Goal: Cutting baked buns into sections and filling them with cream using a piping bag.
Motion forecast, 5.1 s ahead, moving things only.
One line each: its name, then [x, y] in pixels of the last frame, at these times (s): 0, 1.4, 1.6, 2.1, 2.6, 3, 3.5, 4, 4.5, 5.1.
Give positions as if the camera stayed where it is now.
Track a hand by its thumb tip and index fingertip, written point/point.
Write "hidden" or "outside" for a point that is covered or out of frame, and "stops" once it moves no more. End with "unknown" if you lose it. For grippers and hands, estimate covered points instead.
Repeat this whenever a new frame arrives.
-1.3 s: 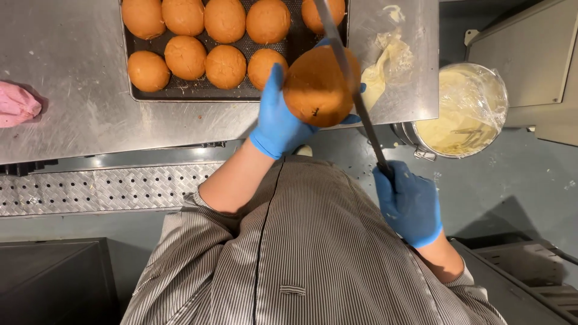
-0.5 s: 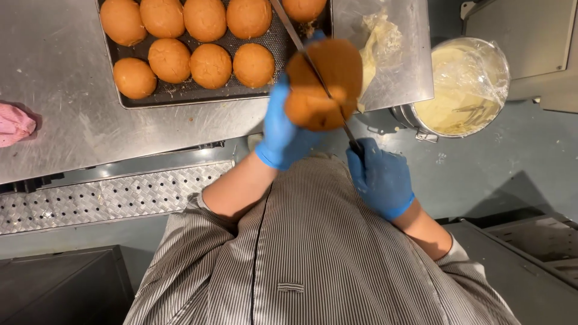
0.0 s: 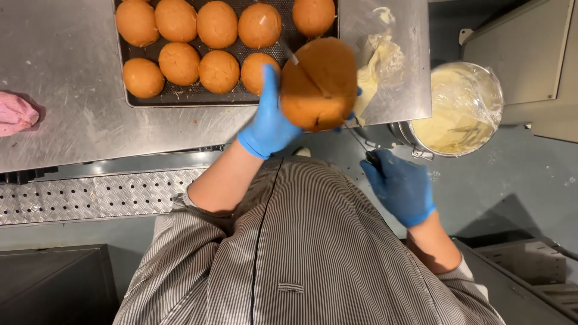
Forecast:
round baked bun: [319, 84] [313, 62] [286, 40] [263, 45] [266, 23] [266, 23] [266, 23] [266, 23] [266, 23] hidden
long black-handled knife: [330, 101] [331, 87] [414, 79] [398, 48] [402, 43] [421, 59] stops
piping bag of cream: [377, 68] [377, 68] [377, 68] [377, 68] [377, 68] [384, 59] [396, 64] [470, 109] [388, 92] [332, 92]
round baked bun: [143, 78] [143, 78] [143, 78] [143, 78] [143, 78] [143, 78] [111, 32] [239, 91] [277, 102] [276, 102]
dark baking tray: [228, 50] [228, 50] [228, 50] [228, 50] [204, 40] [218, 34] [218, 34] [218, 34] [218, 34] hidden
left hand: [266, 71]/[318, 64] [288, 55]/[317, 44] [267, 37]/[288, 30] [259, 60]/[249, 48] [268, 92]/[272, 87] [248, 77]/[246, 67] [176, 84]/[143, 33] [269, 128]/[260, 86] [291, 134]/[285, 111] [287, 138]/[280, 117]
right hand: [364, 164]/[370, 156] [350, 151]/[354, 146] [397, 136]/[392, 130] [387, 68]/[404, 53] [385, 70]/[392, 79] [353, 69]/[383, 70] [385, 70]/[396, 54] [485, 95]/[469, 85] [384, 73]/[374, 84] [306, 82]/[303, 97]

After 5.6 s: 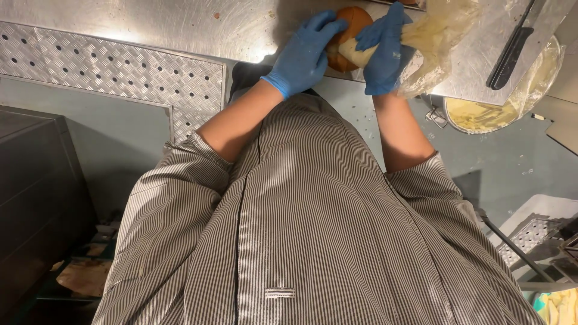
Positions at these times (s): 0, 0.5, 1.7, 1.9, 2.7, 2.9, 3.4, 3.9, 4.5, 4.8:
piping bag of cream: [414, 38] [418, 32] [426, 36] [427, 32] [432, 45] [434, 49] [465, 55] [499, 58] [505, 106] [471, 113]
round baked bun: [349, 38] [350, 31] [358, 37] [357, 35] [367, 43] [365, 45] [371, 44] [376, 39] [325, 16] outside
left hand: [320, 52]/[341, 23] [311, 62]/[322, 34] [323, 68]/[342, 43] [324, 52]/[343, 12] [333, 43]/[361, 20] [329, 54]/[353, 36] [335, 35]/[347, 2] [351, 43]/[353, 33] [289, 18]/outside outside
right hand: [389, 12]/[376, 38] [403, 3]/[385, 23] [408, 6]/[389, 19] [407, 3]/[389, 16] [414, 17]/[394, 34] [412, 21]/[392, 37] [434, 29]/[429, 23] [503, 42]/[482, 48] [541, 100]/[515, 88] [511, 112]/[474, 112]

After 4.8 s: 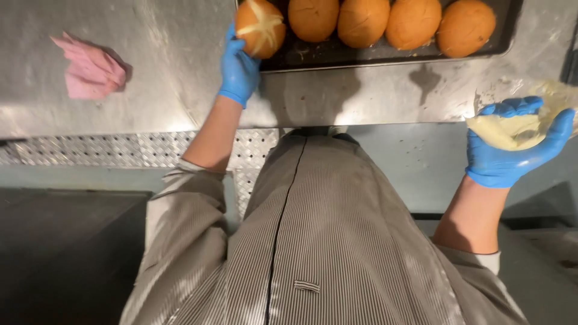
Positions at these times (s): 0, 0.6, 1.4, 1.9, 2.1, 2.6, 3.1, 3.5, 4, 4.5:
piping bag of cream: [524, 126] [484, 179] [576, 127] [483, 76] [458, 73] [448, 70] [454, 66] [462, 64] [448, 66] [459, 64]
round baked bun: [259, 28] [278, 38] [278, 38] hidden hidden hidden hidden hidden hidden hidden
round baked bun: [313, 16] [340, 22] [427, 95] [420, 89] [415, 91] [420, 92] [425, 92] [426, 90] [419, 93] [422, 95]
left hand: [242, 42]/[241, 18] [339, 46]/outside [407, 118]/[414, 82] [403, 132]/[404, 104] [403, 134]/[403, 107] [391, 110]/[402, 84] [389, 122]/[404, 104] [391, 96]/[411, 74] [386, 124]/[400, 101] [386, 100]/[404, 83]
right hand: [566, 117]/[527, 123] [526, 181]/[486, 174] outside/[577, 118] [484, 64]/[465, 84] [440, 71]/[430, 82] [430, 67]/[423, 79] [439, 61]/[429, 76] [447, 59]/[434, 77] [430, 60]/[422, 77] [443, 59]/[433, 78]

